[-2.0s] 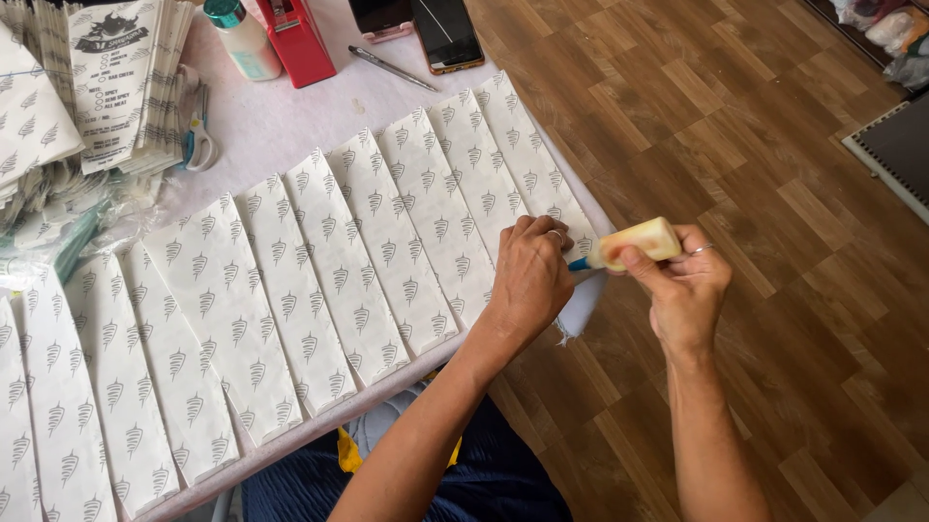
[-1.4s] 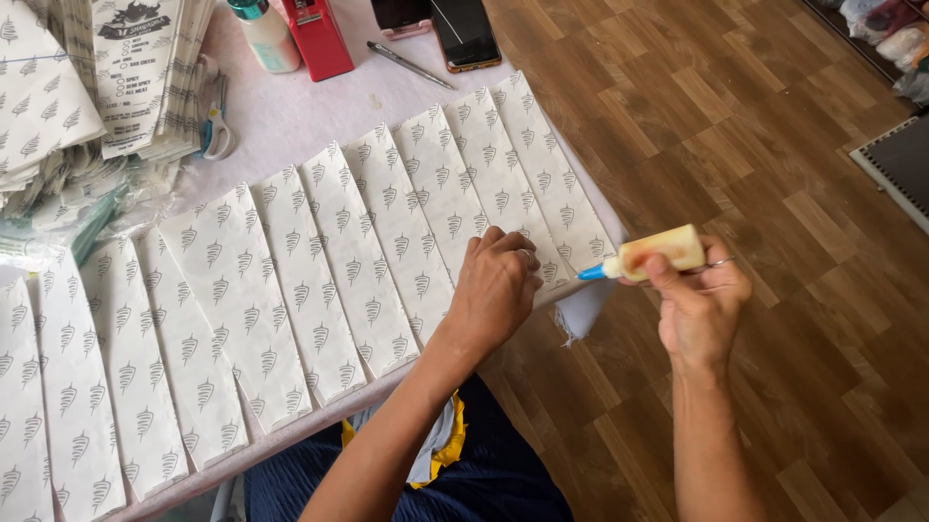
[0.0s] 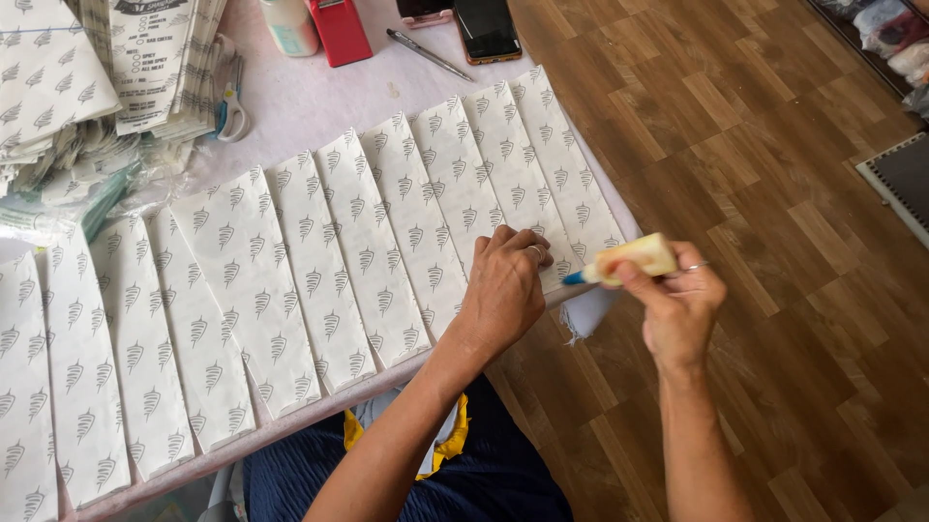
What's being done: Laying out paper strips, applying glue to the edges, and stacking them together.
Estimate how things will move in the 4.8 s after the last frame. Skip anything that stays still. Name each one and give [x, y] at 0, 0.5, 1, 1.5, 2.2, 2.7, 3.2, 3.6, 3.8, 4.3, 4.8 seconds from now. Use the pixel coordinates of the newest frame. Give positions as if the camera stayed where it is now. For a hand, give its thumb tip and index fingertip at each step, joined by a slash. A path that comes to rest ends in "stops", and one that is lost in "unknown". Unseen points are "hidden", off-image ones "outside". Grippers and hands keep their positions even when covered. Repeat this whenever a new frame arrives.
glue bottle with blue nozzle: [629, 261] [607, 272] [558, 289] [557, 287] [550, 290] [486, 309] [503, 304] [544, 288] [522, 295] [424, 332] [461, 318]
left hand: [531, 267]/[547, 264] [505, 309]/[501, 291] [519, 325]/[504, 288] [491, 291]/[503, 286] [449, 324]/[450, 311] [462, 347]/[452, 310] [446, 318]/[453, 305] [425, 314]/[445, 312] [398, 336]/[399, 334] [414, 371]/[398, 337] [400, 347]/[399, 338]
right hand: [629, 264]/[649, 248] [610, 277]/[632, 262] [561, 297]/[577, 280] [563, 295]/[579, 277] [557, 298]/[574, 276] [488, 317]/[500, 301] [508, 312]/[521, 293] [546, 296]/[563, 275] [526, 303]/[545, 281] [423, 343]/[434, 327] [465, 328]/[476, 306]

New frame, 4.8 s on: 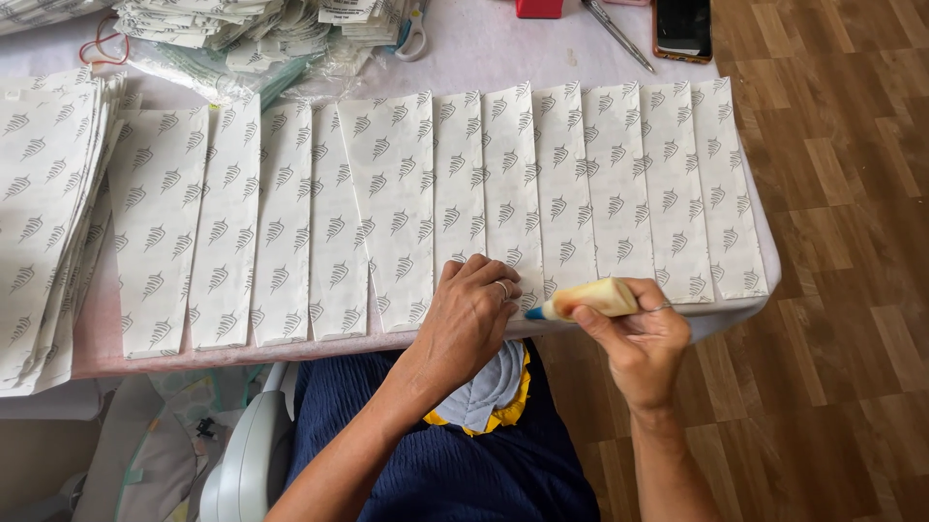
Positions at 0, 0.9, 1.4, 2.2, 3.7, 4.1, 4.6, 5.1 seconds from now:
glue bottle with blue nozzle: [588, 300] [537, 301] [540, 300] [553, 302] [467, 307] [423, 304] [360, 310] [393, 306]
left hand: [517, 307]/[516, 298] [457, 333]/[452, 306] [463, 332]/[457, 301] [424, 298]/[435, 290] [375, 311]/[396, 308] [343, 328]/[338, 319] [337, 354]/[334, 323] [338, 332]/[336, 322]
right hand: [588, 310]/[607, 293] [537, 310]/[554, 297] [534, 311]/[550, 292] [551, 310]/[571, 295] [461, 316]/[478, 299] [413, 317]/[430, 294] [360, 320]/[371, 301] [392, 314]/[406, 295]

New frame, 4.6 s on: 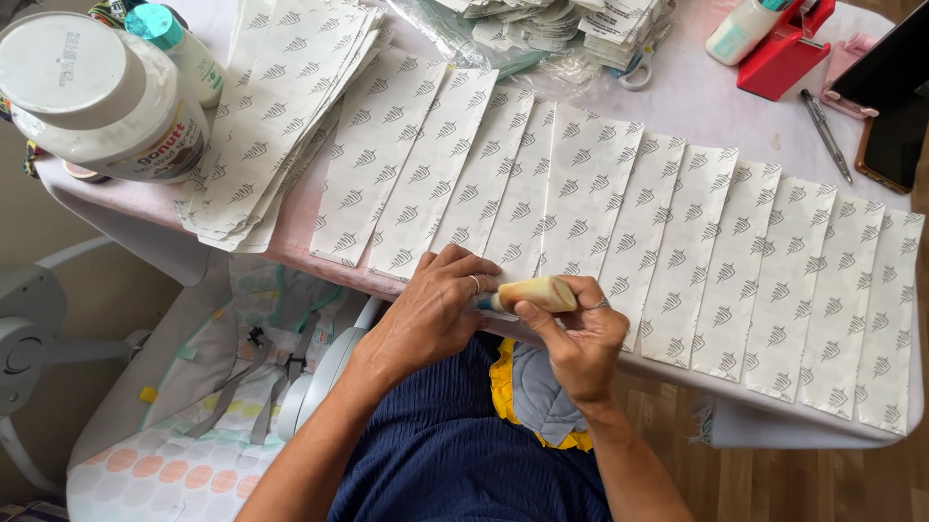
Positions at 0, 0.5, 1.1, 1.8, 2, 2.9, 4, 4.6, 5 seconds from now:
glue bottle with blue nozzle: [531, 296] [553, 303] [561, 307] [501, 282] [481, 282] [467, 277] [379, 250] [399, 258] [416, 267]
left hand: [485, 326]/[494, 297] [492, 306]/[495, 297] [446, 261]/[453, 263] [445, 289]/[442, 276] [433, 313]/[441, 277] [434, 279]/[446, 276] [378, 289]/[383, 262] [392, 276]/[389, 260] [373, 261]/[386, 264]
right hand: [527, 305]/[546, 292] [554, 310]/[573, 298] [564, 311]/[590, 297] [521, 291]/[542, 278] [498, 291]/[516, 278] [484, 282]/[498, 268] [408, 254]/[421, 241] [440, 265]/[456, 251] [456, 272]/[470, 257]

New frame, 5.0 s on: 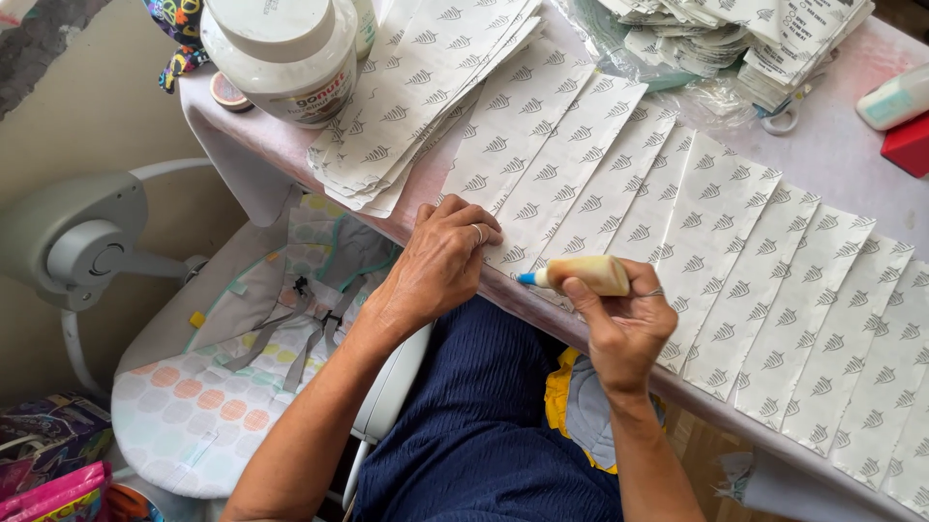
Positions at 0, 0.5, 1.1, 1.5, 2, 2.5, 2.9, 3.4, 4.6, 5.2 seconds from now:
glue bottle with blue nozzle: [581, 276] [522, 236] [506, 227] [503, 225] [558, 241] [865, 140] [829, 143] [842, 154] stops
left hand: [481, 249]/[493, 255] [444, 231]/[446, 221] [432, 245]/[451, 217] [439, 226]/[452, 215] [424, 216]/[450, 220] [450, 212]/[475, 209] [569, 257]/[593, 252] [881, 440]/[855, 433] outside/[928, 520] [912, 503]/[928, 498]
right hand: [569, 280]/[590, 268] [518, 241]/[540, 231] [499, 232]/[519, 219] [497, 229]/[517, 217] [553, 243]/[576, 232] [844, 136]/[866, 117] [839, 165]/[836, 129] outside outside outside

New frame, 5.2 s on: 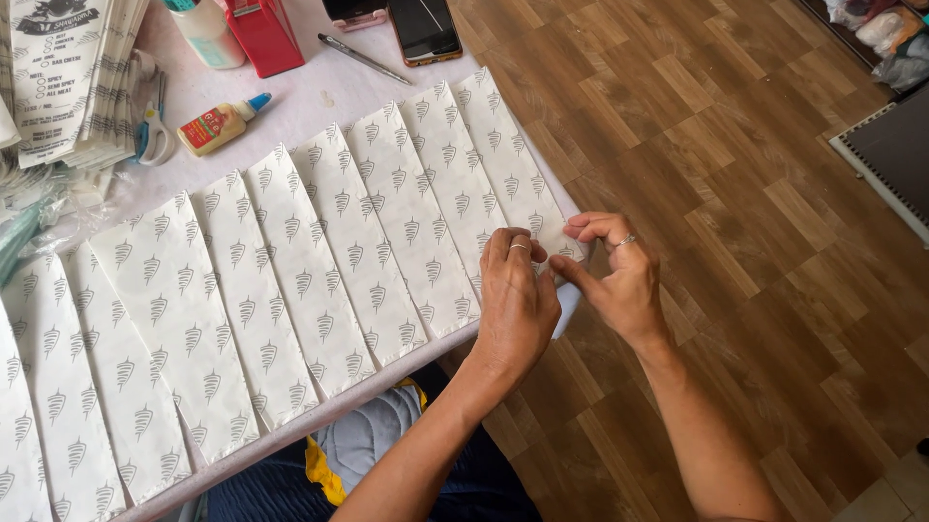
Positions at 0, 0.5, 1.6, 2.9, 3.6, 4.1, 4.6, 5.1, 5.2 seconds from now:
left hand: [546, 277]/[540, 269] [545, 274]/[537, 253] [548, 276]/[547, 259] [487, 302]/[505, 273] [507, 311]/[500, 311] [501, 300]/[496, 302] [487, 299]/[497, 296] [502, 302]/[498, 293] [499, 304]/[498, 294]
right hand: [551, 257]/[579, 244] [566, 246]/[582, 244] [546, 260]/[579, 243] [556, 266]/[545, 253] [530, 295]/[525, 295] [520, 287]/[535, 287] [519, 269]/[528, 279] [501, 285]/[517, 274] [513, 279]/[522, 273]

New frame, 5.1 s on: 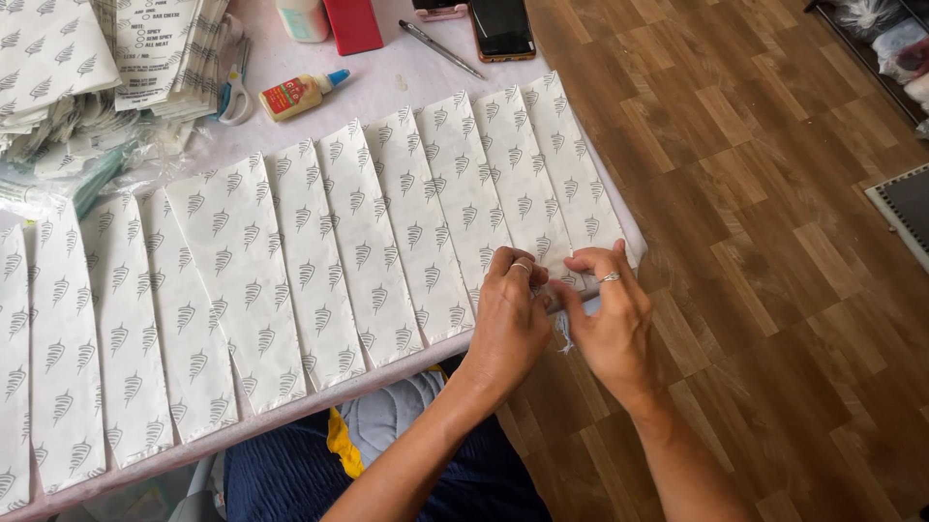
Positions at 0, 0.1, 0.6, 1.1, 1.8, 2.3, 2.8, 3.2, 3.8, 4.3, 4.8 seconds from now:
left hand: [545, 297]/[542, 288] [542, 299]/[543, 289] [530, 303]/[549, 291] [490, 325]/[492, 302] [495, 315]/[489, 324] [485, 322]/[487, 317] [492, 318]/[491, 310] [480, 336]/[484, 319] [432, 353]/[430, 354] [438, 339]/[434, 340] [458, 326]/[443, 322]
right hand: [552, 278]/[570, 269] [565, 274]/[574, 269] [569, 270]/[570, 272] [523, 312]/[510, 292] [515, 303]/[525, 309] [516, 289]/[525, 299] [518, 289]/[519, 290] [533, 282]/[510, 282] [475, 333]/[468, 333] [457, 325]/[469, 318] [451, 315]/[457, 312]

